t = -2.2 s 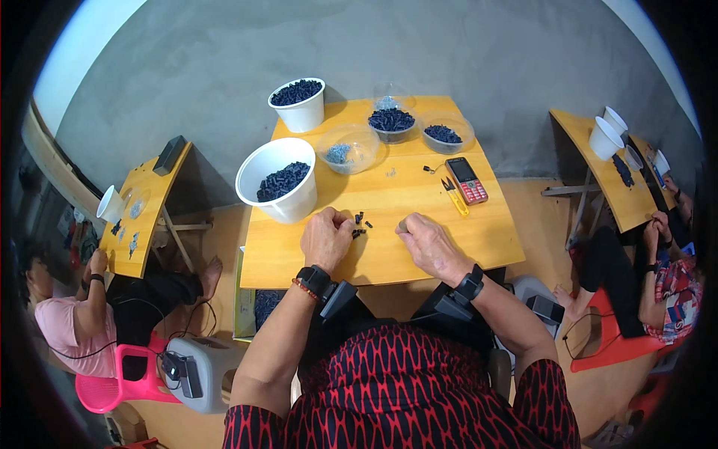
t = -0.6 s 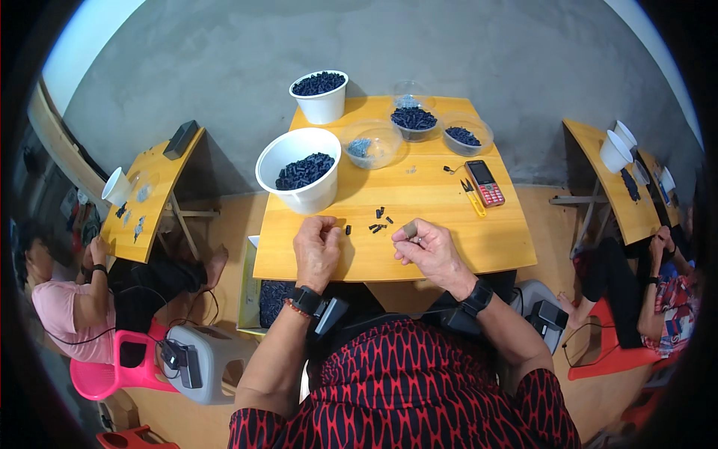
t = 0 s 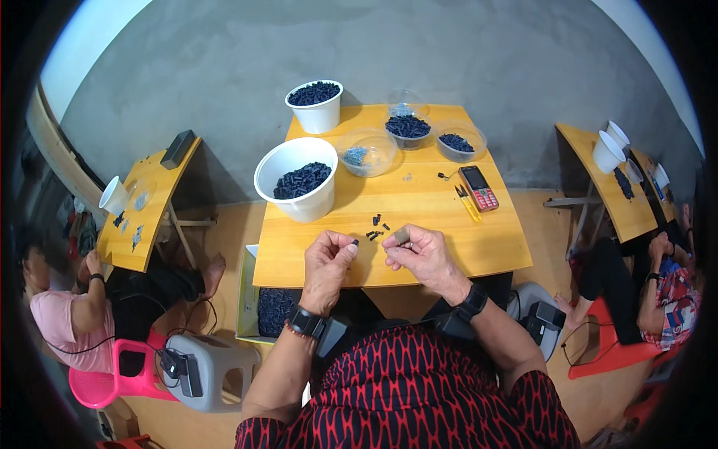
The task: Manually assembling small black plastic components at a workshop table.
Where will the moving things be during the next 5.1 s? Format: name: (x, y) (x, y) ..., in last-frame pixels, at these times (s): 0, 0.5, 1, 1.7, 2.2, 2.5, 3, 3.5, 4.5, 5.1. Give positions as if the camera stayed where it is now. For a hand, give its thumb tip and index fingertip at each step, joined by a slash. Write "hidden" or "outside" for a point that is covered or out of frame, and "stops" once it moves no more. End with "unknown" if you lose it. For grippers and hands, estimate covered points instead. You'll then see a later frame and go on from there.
small black plastic sleeve: (355, 241) (372, 259) (368, 260) (376, 260) (380, 264) (383, 265) (383, 265) (383, 269) (372, 259) (380, 262)
left hand: (354, 246)/(351, 243) (373, 264)/(369, 255) (359, 257)/(360, 251) (365, 262)/(365, 259) (372, 266)/(371, 264) (376, 268)/(373, 266) (380, 269)/(376, 267) (383, 271)/(377, 269) (371, 264)/(368, 259) (378, 268)/(379, 263)
right hand: (388, 251)/(387, 247) (391, 257)/(389, 251) (383, 260)/(382, 255) (385, 261)/(386, 256) (390, 265)/(391, 260) (393, 265)/(396, 261) (395, 262)/(391, 262) (391, 272)/(393, 273) (395, 240)/(396, 239) (391, 255)/(387, 252)

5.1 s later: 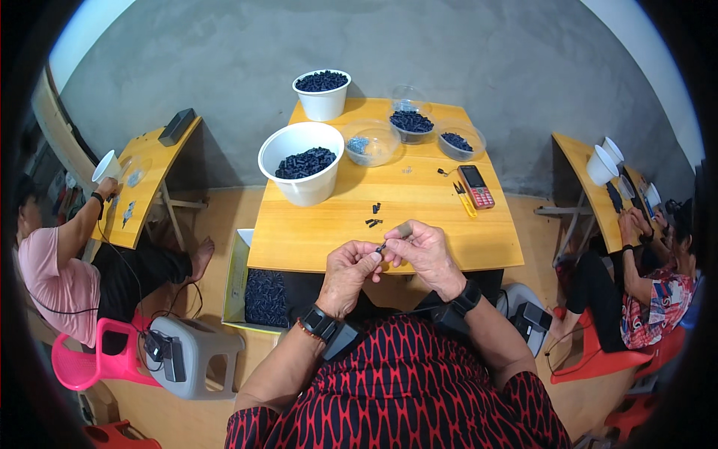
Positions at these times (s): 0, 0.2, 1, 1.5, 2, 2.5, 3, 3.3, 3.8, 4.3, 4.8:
left hand: (377, 255)/(378, 250) (377, 254)/(379, 250) (382, 256)/(383, 253) (380, 256)/(384, 254) (377, 254)/(381, 256) (377, 256)/(380, 260) (375, 251)/(373, 253) (266, 218)/(261, 215) (235, 268)/(235, 270) (219, 258)/(214, 256) (318, 218)/(318, 213)
right hand: (391, 242)/(388, 239) (391, 241)/(388, 239) (388, 247)/(389, 247) (390, 254)/(387, 247) (384, 264)/(391, 254) (382, 265)/(396, 259) (381, 266)/(381, 255) (408, 218)/(409, 214) (423, 178)/(414, 171) (424, 192)/(423, 190) (426, 199)/(422, 196)

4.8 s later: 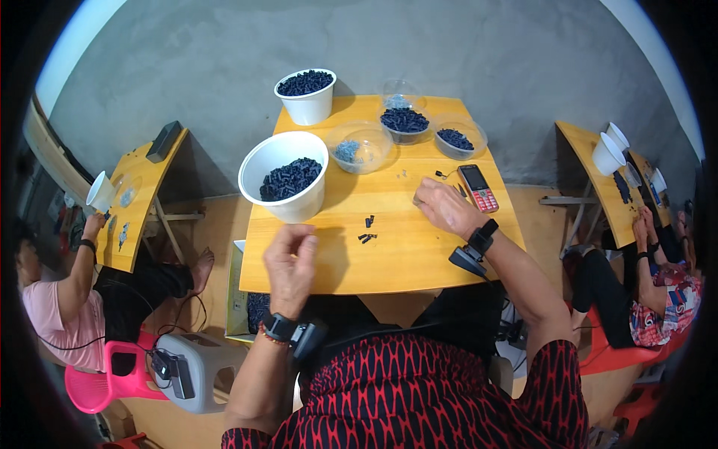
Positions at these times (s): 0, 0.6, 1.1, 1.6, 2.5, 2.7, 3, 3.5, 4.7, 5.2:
small black plastic sleeve: hidden hidden (358, 220) (370, 230) (373, 237) (372, 236) (371, 237) (368, 241) (359, 233) (362, 233)
left hand: (307, 237)/(306, 231) (367, 226)/(362, 219) (356, 226)/(356, 221) (372, 235)/(366, 227) (374, 241)/(367, 236) (373, 241)/(367, 236) (373, 243)/(365, 239) (372, 248)/(363, 242) (361, 235)/(357, 231) (358, 235)/(359, 230)
right hand: (425, 205)/(421, 202) (415, 235)/(411, 229) (408, 231)/(403, 228) (388, 227)/(385, 224) (380, 233)/(378, 231) (381, 232)/(378, 229) (380, 236)/(377, 233) (380, 236)/(380, 235) (380, 223)/(383, 219) (373, 226)/(373, 224)

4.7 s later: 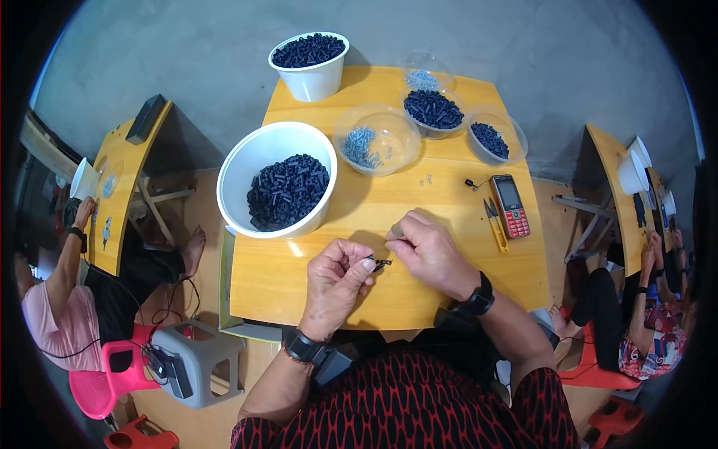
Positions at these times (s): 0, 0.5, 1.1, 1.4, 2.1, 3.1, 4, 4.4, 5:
small black plastic sleeve: (370, 258) (374, 256) (374, 256) (374, 257) (374, 255) (377, 259) (379, 262) (357, 253) (325, 240)
left hand: (372, 261)/(368, 255) (369, 259)/(369, 252) (370, 258)/(368, 255) (374, 260)/(369, 257) (368, 259)/(365, 254) (372, 260)/(374, 255) (377, 267)/(378, 266) (380, 273)/(378, 272) (324, 248)/(329, 253)
right hand: (395, 242)/(399, 237) (388, 251)/(387, 247) (385, 250)/(389, 247) (385, 252)/(391, 252) (386, 255)/(385, 253) (379, 273)/(376, 249) (380, 272)/(381, 254) (380, 277)/(379, 261) (415, 240)/(405, 222)

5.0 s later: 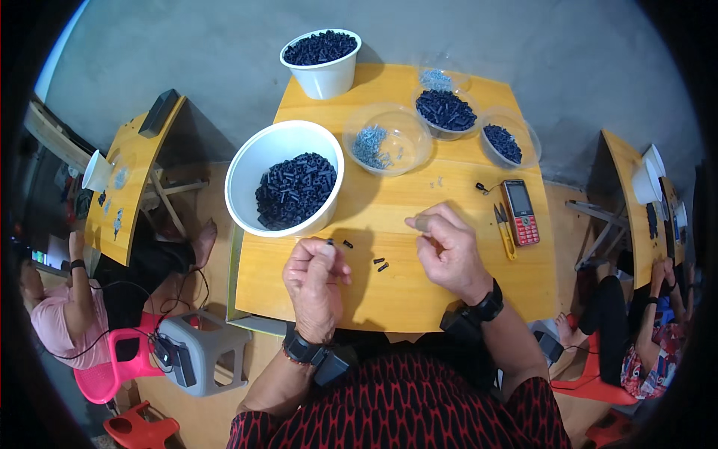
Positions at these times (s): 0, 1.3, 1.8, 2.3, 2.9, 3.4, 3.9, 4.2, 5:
handful of black plastic parts: hidden hidden hidden hidden (278, 147) (273, 175) (271, 167) (358, 259) (396, 246)
left hand: (328, 249)/(333, 254) (223, 278)/(220, 276) (283, 183)/(280, 161) (317, 188)/(321, 160) (288, 161)/(292, 151) (281, 160)/(291, 152) (276, 133)/(286, 140) (367, 209)/(373, 217) (382, 252)/(388, 237)
right hand: (421, 243)/(411, 225) (388, 263)/(372, 257) (387, 262)/(380, 255) (383, 270)/(380, 261) (383, 268)/(380, 260) (384, 267)/(379, 258) (397, 249)/(391, 242) (432, 223)/(426, 215) (407, 250)/(406, 245)

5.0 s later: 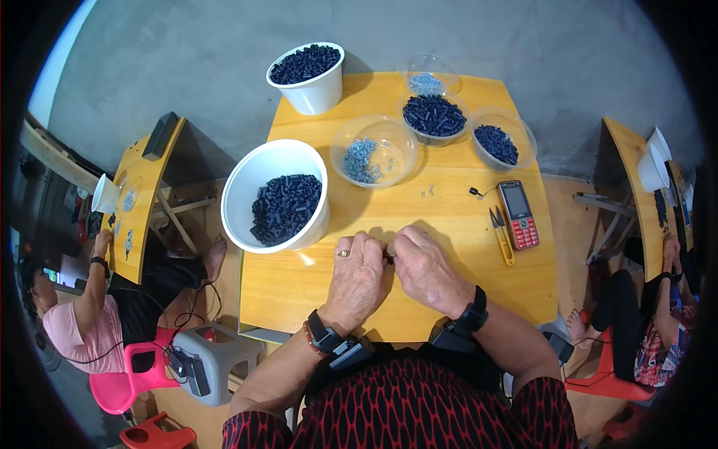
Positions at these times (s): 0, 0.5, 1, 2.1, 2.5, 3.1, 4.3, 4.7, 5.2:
handful of black plastic parts: (388, 257) (377, 260) (373, 260) (368, 265) stops
left hand: (379, 262)/(382, 248) (377, 276)/(380, 238) (357, 275)/(358, 231) (344, 269)/(351, 237) (338, 274)/(341, 253) (346, 276)/(345, 255) (362, 276)/(348, 259) stops
right hand: (402, 259)/(400, 255) (399, 261)/(393, 253) (401, 237)/(392, 215) (401, 260)/(385, 247) (393, 262)/(383, 254) (393, 251)/(381, 238) (452, 196)/(443, 174) (398, 128)/(392, 113) (380, 173)/(378, 159)

